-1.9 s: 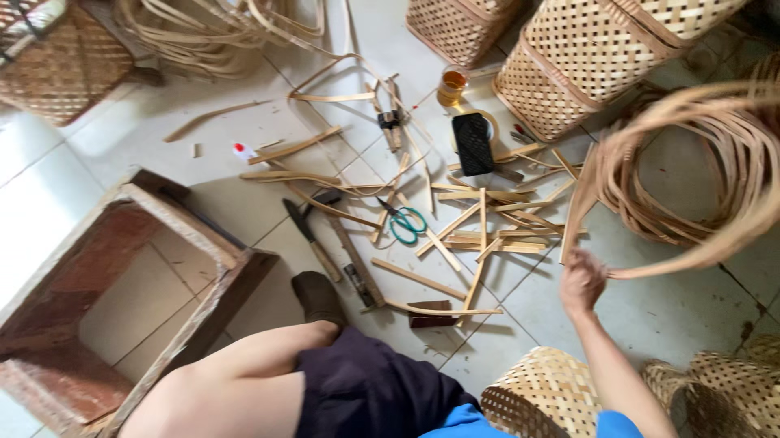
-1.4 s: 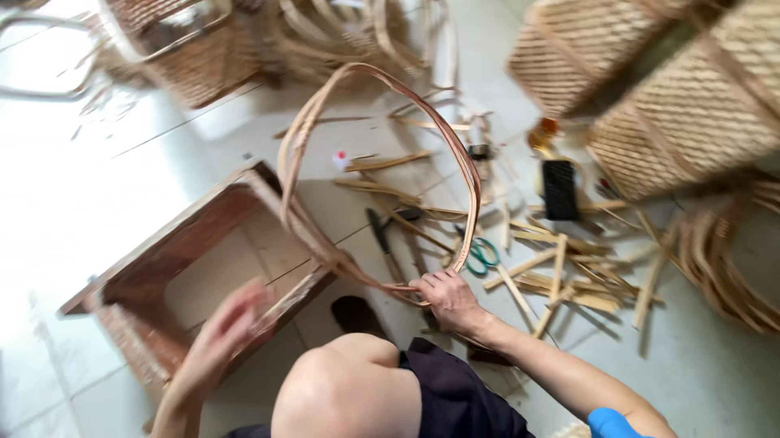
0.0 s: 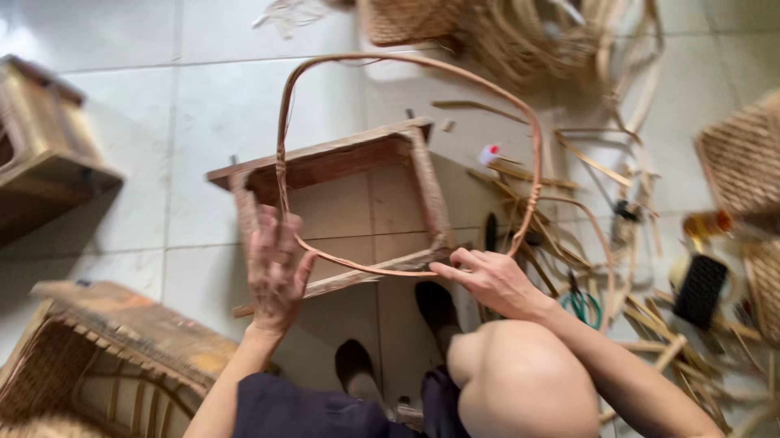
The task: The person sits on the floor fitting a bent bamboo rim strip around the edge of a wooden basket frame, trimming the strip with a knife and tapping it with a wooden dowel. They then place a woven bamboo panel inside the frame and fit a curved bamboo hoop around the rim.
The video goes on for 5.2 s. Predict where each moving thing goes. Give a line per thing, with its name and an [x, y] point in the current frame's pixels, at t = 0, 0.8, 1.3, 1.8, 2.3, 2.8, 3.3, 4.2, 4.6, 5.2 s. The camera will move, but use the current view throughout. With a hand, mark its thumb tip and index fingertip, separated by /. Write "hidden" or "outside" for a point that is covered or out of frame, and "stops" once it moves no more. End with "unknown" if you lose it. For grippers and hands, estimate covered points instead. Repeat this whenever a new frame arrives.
wooden box frame mould: [335, 213] [350, 214] [343, 231] [338, 232] [334, 230] [334, 232] [337, 256] [343, 260] stops
reddish-brown bamboo hoop: [408, 164] [355, 197] [355, 222] [343, 226] [343, 224] [342, 228] [344, 250] [354, 257] stops
left hand: [317, 255]/[300, 224] [310, 310]/[295, 282] [324, 329]/[305, 309] [325, 329]/[304, 316] [325, 324]/[303, 314] [332, 322]/[308, 312] [344, 349]/[319, 340] [279, 289]/[265, 293] [264, 256]/[244, 265] [269, 251]/[237, 259]
right hand: [466, 281]/[436, 267] [405, 256]/[393, 252] [424, 231]/[434, 201] [447, 236]/[422, 213] [454, 256]/[439, 244] [450, 263]/[454, 254] [455, 289]/[460, 267] [324, 199]/[307, 194] [334, 213]/[317, 210] [342, 223]/[326, 220]

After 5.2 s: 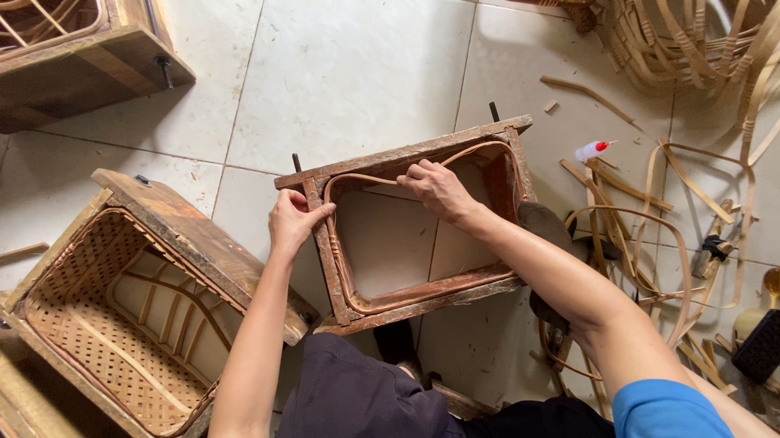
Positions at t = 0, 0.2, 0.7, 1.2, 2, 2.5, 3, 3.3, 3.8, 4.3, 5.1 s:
wooden box frame mould: [417, 225] [412, 227] [408, 228] [403, 227] [408, 221] [409, 216] [406, 224] [407, 230] [414, 241] [417, 240] [428, 185]
reddish-brown bamboo hoop: [420, 226] [418, 227] [412, 228] [407, 228] [412, 224] [411, 215] [407, 226] [410, 235] [415, 243] [417, 245] [426, 206]
left hand: [340, 195]/[304, 195] [336, 183]/[305, 184] [374, 181]/[366, 162] [401, 181]/[387, 175] [405, 164]/[393, 129] [374, 310]/[364, 295] [378, 321]/[361, 300] [405, 195]/[394, 154] [296, 191]/[271, 169] [296, 274]/[300, 250] [307, 232]/[301, 206]
right hand: [416, 185]/[398, 177] [411, 180]/[397, 171] [439, 171]/[433, 141] [505, 183]/[514, 141] [503, 195]/[512, 157] [592, 249]/[574, 227] [523, 280]/[510, 263] [527, 287]/[510, 268] [524, 176]/[525, 165] [518, 209]/[515, 193] [529, 183]/[532, 170]

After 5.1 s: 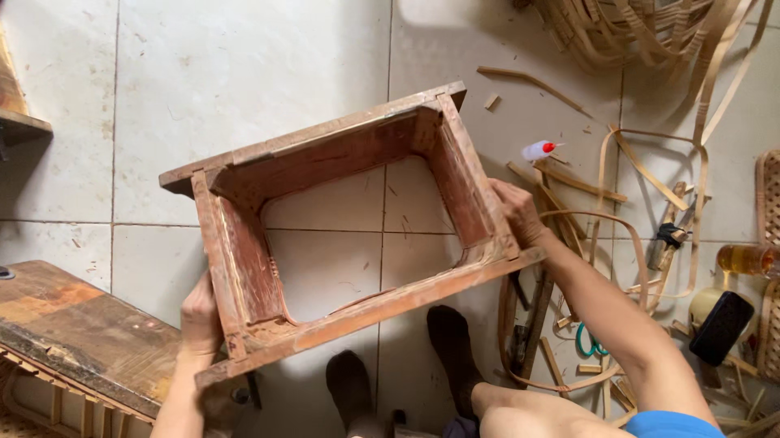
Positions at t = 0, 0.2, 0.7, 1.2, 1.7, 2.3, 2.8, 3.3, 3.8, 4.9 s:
wooden box frame mould: [353, 231] [351, 249] [355, 255] [355, 255] [355, 255] [355, 255] [358, 243] [355, 241] [351, 231] [346, 219]
reddish-brown bamboo hoop: [362, 241] [357, 237] [354, 268] stops
pale bamboo hoop: [573, 299] [573, 299] [573, 299] [559, 294] [671, 286] [379, 243] [358, 212] [355, 216] [355, 223] [351, 230]
left hand: [233, 285]/[220, 257] [226, 284]/[226, 262] [216, 303]/[206, 294] [348, 350]/[353, 339] [327, 332]/[332, 322] [308, 325]/[301, 309] [322, 335]/[299, 312] [327, 339]/[298, 323] [325, 337]/[296, 320] [331, 325]/[297, 313]
right hand: [474, 197]/[476, 182] [476, 207]/[472, 199] [492, 290]/[500, 279] [608, 289]/[639, 271] outside/[776, 316] [412, 336]/[399, 328] [400, 299]/[388, 290] [437, 236]/[451, 199] [476, 248]/[480, 208] [483, 264]/[475, 252]

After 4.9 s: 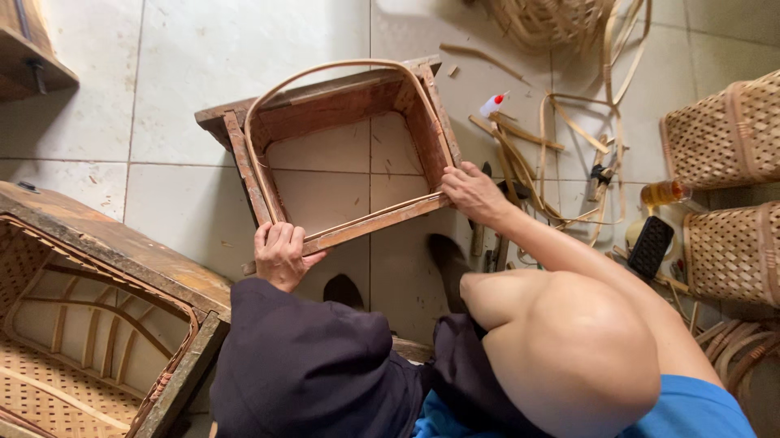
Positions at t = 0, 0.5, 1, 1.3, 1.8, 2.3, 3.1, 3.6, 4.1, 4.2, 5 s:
wooden box frame mould: [339, 158] [331, 182] [330, 183] [340, 195] [345, 193] [346, 193] [347, 191] [336, 194] stops
pale bamboo hoop: [346, 150] [340, 176] [339, 178] [343, 179] [349, 185] [352, 186] [352, 186] [342, 188] stops
left hand: [328, 249]/[298, 234] [335, 276]/[306, 269] [331, 284]/[303, 272] [335, 284]/[307, 274] [256, 183]/[238, 186] [256, 185]/[236, 194] [277, 153]/[268, 135] [330, 134]/[324, 128] [328, 132]/[323, 129] [329, 132]/[323, 129] [335, 156]/[325, 149]
right hand: [456, 197]/[449, 187] [439, 212]/[450, 208] [488, 192]/[476, 178] [341, 105]/[321, 94] [342, 118]/[321, 118] [352, 130]/[331, 129] [344, 137]/[327, 132] [407, 188]/[411, 174] [444, 236]/[454, 219] [431, 224]/[434, 204] [420, 128]/[399, 87]

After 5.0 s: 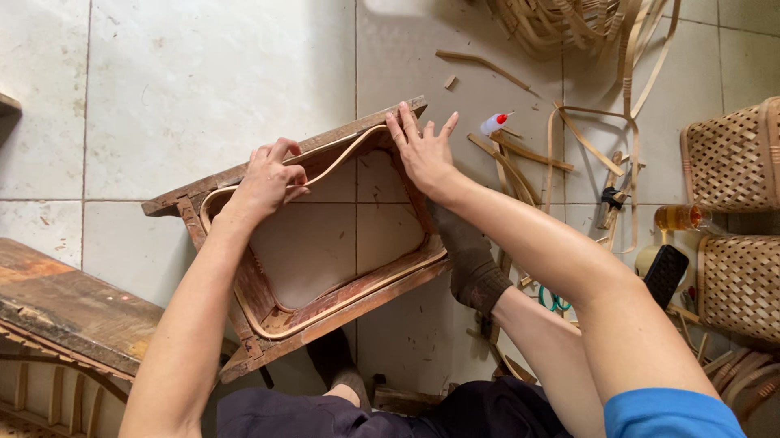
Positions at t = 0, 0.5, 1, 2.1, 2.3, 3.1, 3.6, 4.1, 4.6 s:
wooden box frame mould: [314, 234] [321, 226] [321, 231] [334, 230] [334, 237] [327, 226] [327, 226] [328, 238] [323, 236]
pale bamboo hoop: [323, 229] [329, 223] [330, 228] [337, 232] [336, 239] [330, 230] [330, 229] [332, 239] [327, 236]
left hand: [315, 190]/[304, 182] [309, 163]/[319, 158] [308, 172]/[309, 156] [348, 213]/[316, 170] [367, 342]/[357, 285] [302, 197]/[284, 151] [283, 227]/[270, 197] [369, 336]/[366, 298] [377, 330]/[370, 289]
right hand: [412, 152]/[388, 107] [468, 167]/[454, 126] [458, 259]/[446, 249] [380, 317]/[368, 286] [415, 313]/[379, 280] [331, 193]/[308, 149] [359, 214]/[345, 183] [395, 322]/[379, 294] [410, 281]/[396, 254]

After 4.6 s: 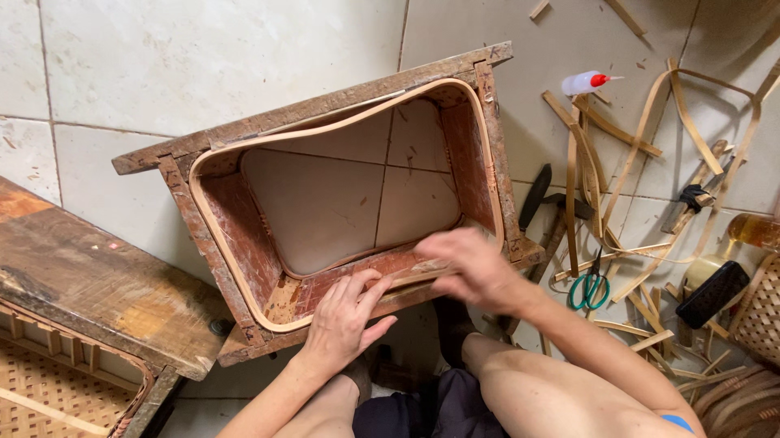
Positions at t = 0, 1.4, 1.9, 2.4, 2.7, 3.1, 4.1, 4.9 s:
wooden box frame mould: [341, 204] [341, 197] [344, 200] [359, 199] stops
pale bamboo hoop: [346, 204] [342, 194] [348, 197] [361, 196] [368, 201] [372, 197] [373, 197] [366, 198]
knife with wooden handle: [534, 201] [558, 248] [499, 237] [488, 156] [295, 94] [339, 73] [519, 95] [412, 73]
left hand: [391, 321]/[389, 277] [253, 263]/[239, 239] [314, 121]/[307, 94] [220, 140]/[226, 128] [195, 138]/[217, 119] [216, 140]/[223, 132] [300, 130]/[286, 108] [315, 115]/[300, 87]
right hand: [438, 279]/[427, 245] [546, 235]/[535, 224] [488, 250]/[485, 210] [416, 170]/[389, 153] [254, 129]/[265, 116] [311, 104]/[316, 95] [451, 117]/[450, 103] [377, 105]/[375, 89]

